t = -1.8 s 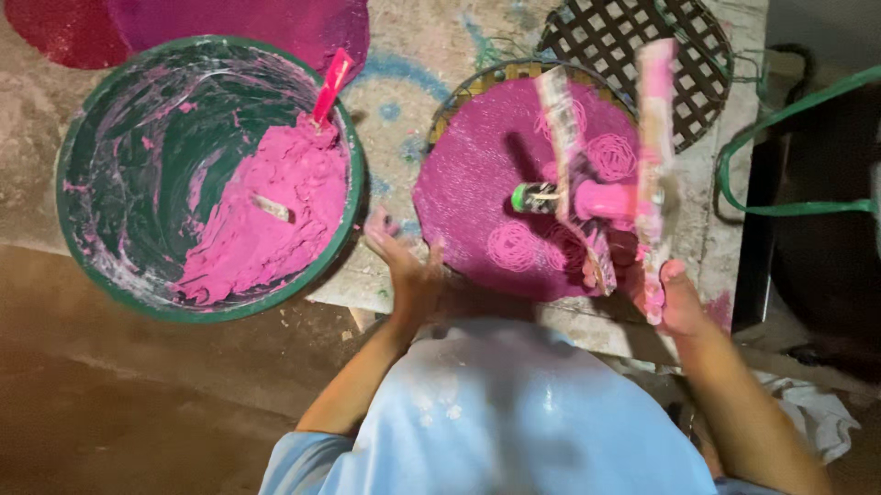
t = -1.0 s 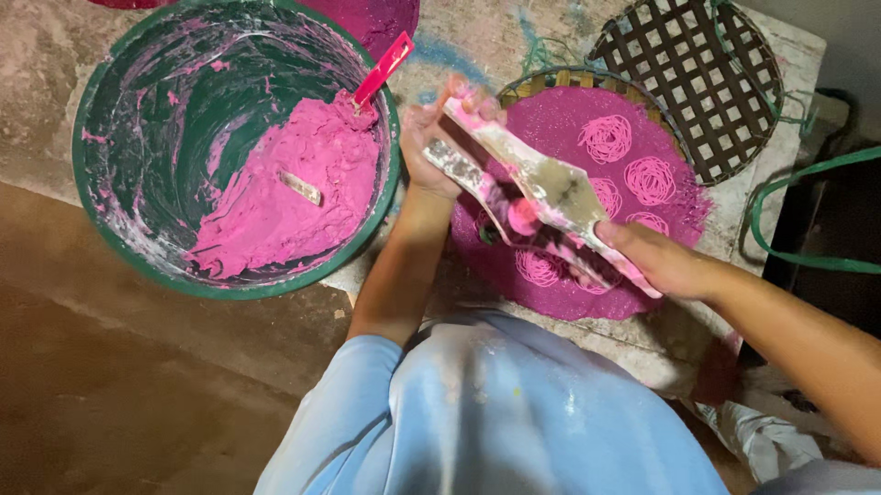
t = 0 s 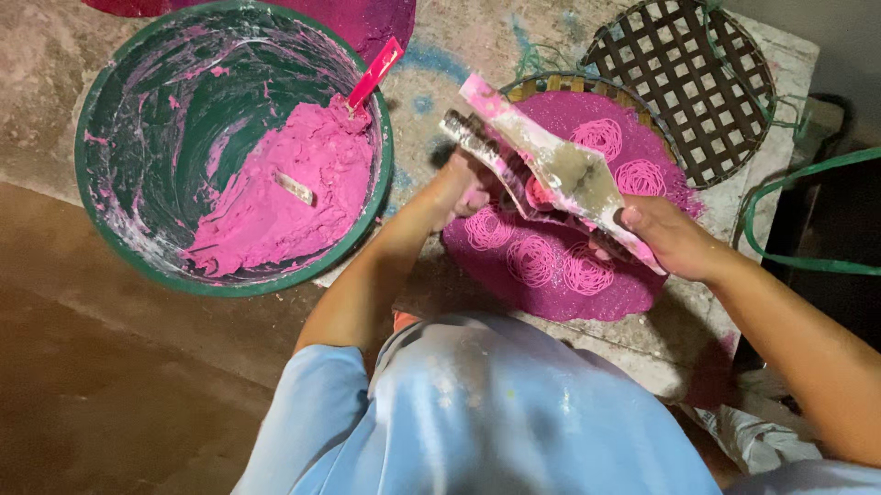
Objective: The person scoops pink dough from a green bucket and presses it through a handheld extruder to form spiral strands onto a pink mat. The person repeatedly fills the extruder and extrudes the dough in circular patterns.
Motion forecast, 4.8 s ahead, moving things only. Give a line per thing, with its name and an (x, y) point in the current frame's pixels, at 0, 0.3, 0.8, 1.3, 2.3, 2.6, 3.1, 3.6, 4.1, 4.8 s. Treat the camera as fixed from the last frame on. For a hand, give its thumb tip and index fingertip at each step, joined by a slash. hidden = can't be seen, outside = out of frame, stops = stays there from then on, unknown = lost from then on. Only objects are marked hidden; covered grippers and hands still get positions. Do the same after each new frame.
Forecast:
handheld wooden dough extruder: (553, 182) (563, 170) (599, 188) (586, 154) (607, 142) (594, 154) (575, 108) (583, 100) (593, 84) (539, 135)
left hand: (476, 128)/(506, 149) (479, 197)/(470, 153) (507, 96)/(531, 85) (502, 69)/(516, 69) (537, 151)/(530, 119) (487, 52)/(548, 47) (492, 13)/(511, 27) (485, 9)/(521, 3) (543, 42)/(586, 80) (432, 30)/(460, 41)
right hand: (630, 210)/(596, 229) (637, 207)/(596, 217) (672, 217)/(635, 252) (655, 189)/(643, 219) (670, 177)/(637, 193) (658, 181)/(620, 212) (634, 134)/(624, 176) (643, 125)/(646, 168) (658, 105)/(639, 121) (603, 142)/(586, 184)

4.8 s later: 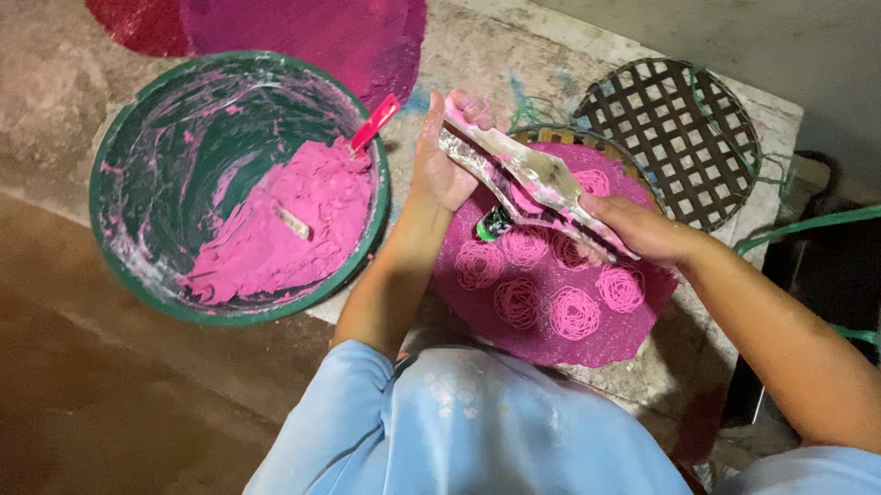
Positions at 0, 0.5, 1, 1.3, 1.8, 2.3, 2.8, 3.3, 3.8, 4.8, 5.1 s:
handheld wooden dough extruder: (530, 186) (517, 160) (519, 149) (528, 148) (617, 127) (727, 281) (735, 415) (731, 425) (721, 403) (744, 340) (740, 342)
round pink mesh mat: (310, 30) (310, 30) (310, 30) (310, 30) (310, 30) (310, 30) (310, 30) (325, 23) (354, 43) (447, 94) (455, 95)
left hand: (431, 89)/(456, 100) (422, 96)/(435, 114) (425, 66)/(439, 88) (465, 127)/(499, 142) (455, 230)/(447, 179) (442, 62)/(418, 17) (390, 67)/(386, 60) (378, 75)/(367, 66) (426, 76)/(423, 74) (460, 153)/(442, 130) (439, 161)/(454, 134)
right hand: (592, 194)/(577, 231) (567, 175)/(578, 185) (574, 168)/(574, 168) (582, 168)/(573, 169) (656, 187)/(620, 191) (714, 353)/(676, 313) (709, 477)/(687, 421) (702, 486)/(676, 434) (696, 471)/(672, 425) (725, 414)/(690, 364) (723, 415)/(682, 370)

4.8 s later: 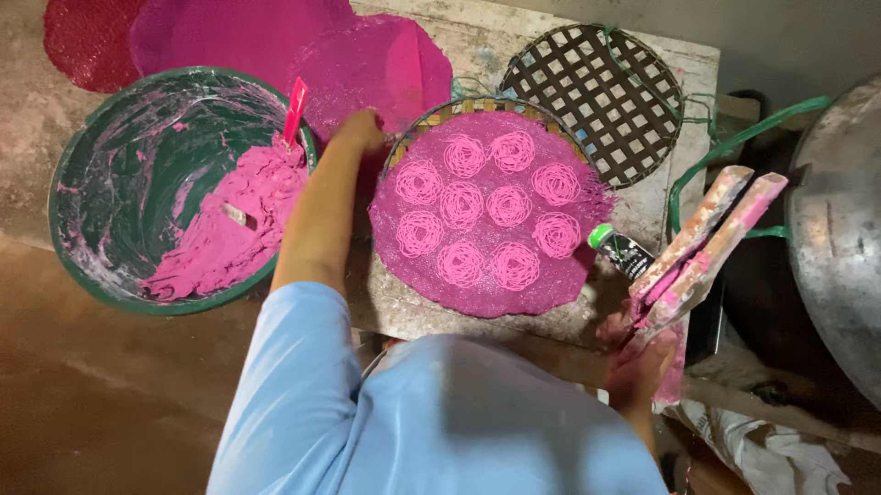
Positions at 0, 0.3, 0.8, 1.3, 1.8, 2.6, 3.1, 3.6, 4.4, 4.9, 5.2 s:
handheld wooden dough extruder: (684, 264) (682, 268) (676, 264) (685, 283) (680, 264) (353, 146) (139, 329) (160, 304) (145, 199) (52, 228) (21, 198)
round pink mesh mat: (372, 80) (379, 80) (374, 70) (508, 153) (201, 199) stops
small wooden spatula: (237, 214) (237, 214) (237, 214) (237, 214) (237, 214) (237, 214) (237, 214) (237, 214) (251, 175) (261, 148) (240, 154)
left hand: (401, 137)/(382, 119) (382, 148)/(393, 121) (353, 65)/(352, 78) (482, 173)/(477, 171) (407, 243)/(398, 209) (103, 268)/(166, 226) (156, 326)/(160, 262) (143, 329)/(158, 279) (164, 234)/(187, 226) (90, 254)/(95, 246) (56, 197)/(38, 199)
right hand: (674, 338)/(643, 300) (674, 340)/(637, 308) (666, 341)/(627, 306) (672, 350)/(640, 316) (668, 340)/(629, 300) (392, 203)/(365, 205) (209, 302)/(184, 254) (210, 268)/(216, 271) (248, 192)/(259, 165) (283, 139)/(293, 160) (277, 149)/(277, 139)

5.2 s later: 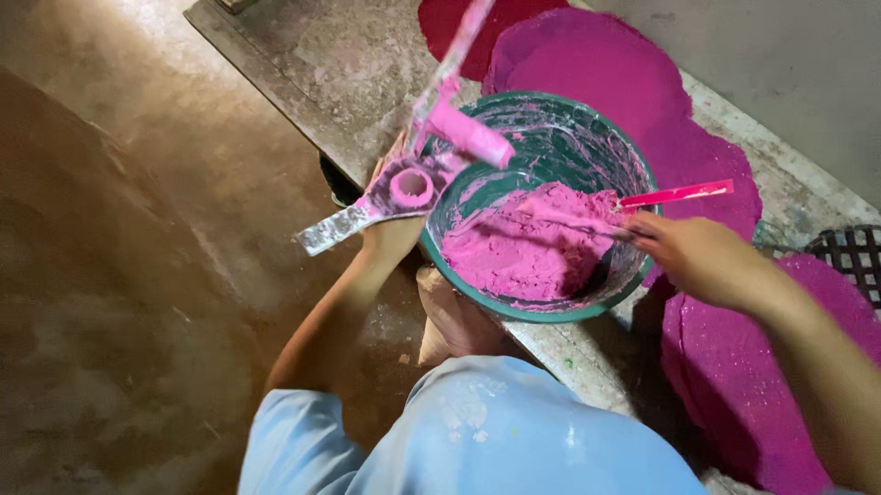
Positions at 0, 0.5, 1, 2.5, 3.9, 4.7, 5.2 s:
handheld wooden dough extruder: (420, 172) (445, 186) (447, 183) (487, 161) (494, 206) (453, 155) (456, 177)
small wooden spatula: (585, 223) hidden hidden (544, 211) (559, 243) (545, 209) (608, 134)
left hand: (441, 184)/(431, 180) (464, 192)/(459, 188) (469, 194)/(457, 179) (498, 188)/(481, 131) (490, 213)/(489, 183) (460, 195)/(459, 177) (444, 238)/(459, 209)
right hand: (640, 245)/(629, 229) (540, 248)/(542, 239) (500, 269)/(502, 266) (588, 256)/(571, 225) (617, 270)/(602, 246) (581, 246)/(575, 221) (669, 165)/(659, 135)

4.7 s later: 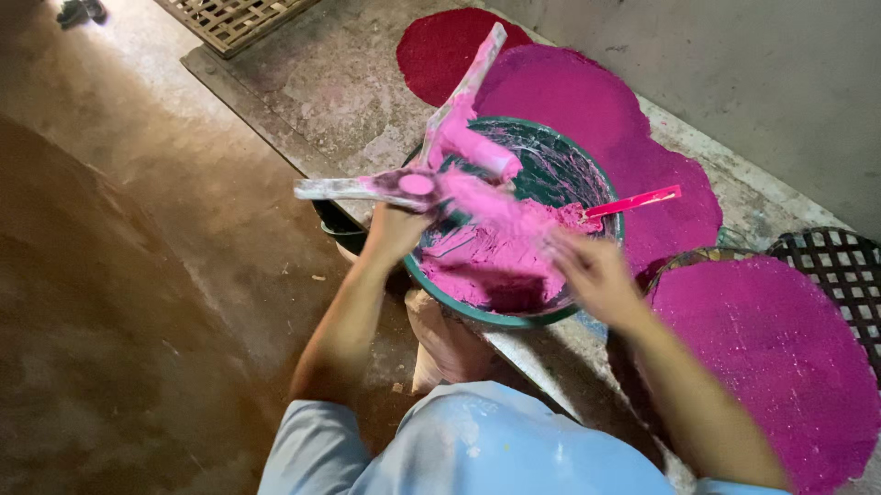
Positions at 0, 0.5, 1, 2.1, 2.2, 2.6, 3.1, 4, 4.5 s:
handheld wooden dough extruder: (427, 176) (425, 193) (457, 164) (810, 439) (811, 463) (807, 415) (792, 423) (784, 392) (756, 377)
small wooden spatula: (507, 217) (553, 147) (530, 191) (529, 302) stops
left hand: (435, 213)/(433, 197) (416, 248)/(430, 222) (472, 209)/(475, 208) (731, 463)/(730, 414) (770, 487)/(780, 439) (784, 445)/(798, 411) (729, 308)/(765, 300) (715, 288)/(733, 290) (676, 343)/(669, 337)
right hand: (544, 251)/(537, 229) (613, 173)/(601, 146) (536, 210)/(534, 184) outside outside outside/(868, 459) outside (855, 456)/(821, 493) (845, 442)/(788, 441)

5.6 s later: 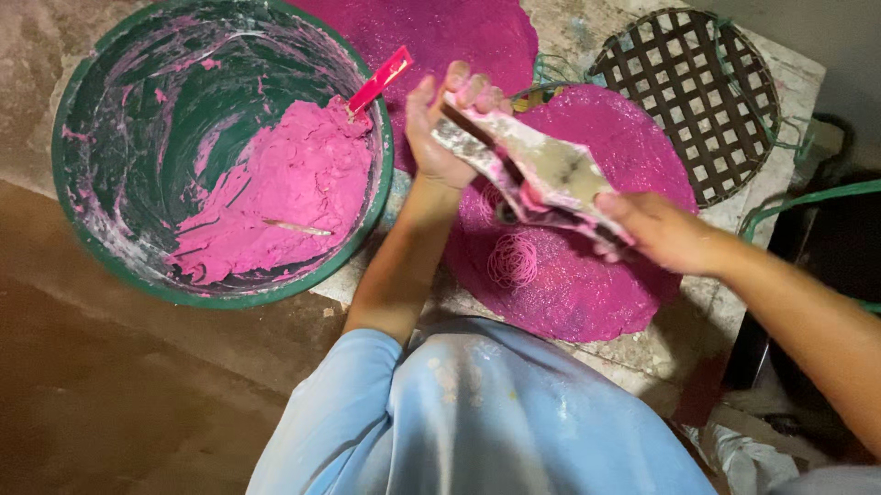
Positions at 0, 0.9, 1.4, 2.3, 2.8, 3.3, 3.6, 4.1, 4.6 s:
handheld wooden dough extruder: (540, 172) (559, 148) (590, 138) (583, 104) (603, 105) (632, 93) (641, 119) (637, 115) (658, 110)
left hand: (428, 75)/(448, 90) (490, 97)/(516, 127) (494, 172)/(488, 130) (492, 4)/(507, 29) (503, 14)/(561, 15) (563, 91)/(558, 72) (553, 13)/(597, 23) outside/(583, 25) outside/(604, 13)
right hand: (600, 198)/(594, 244) (624, 172)/(606, 203) (648, 171)/(616, 202) (639, 132)/(636, 164) (664, 132)/(655, 166) (682, 133)/(653, 165) (701, 155)/(659, 197) (686, 143)/(667, 170) (707, 139)/(702, 171)

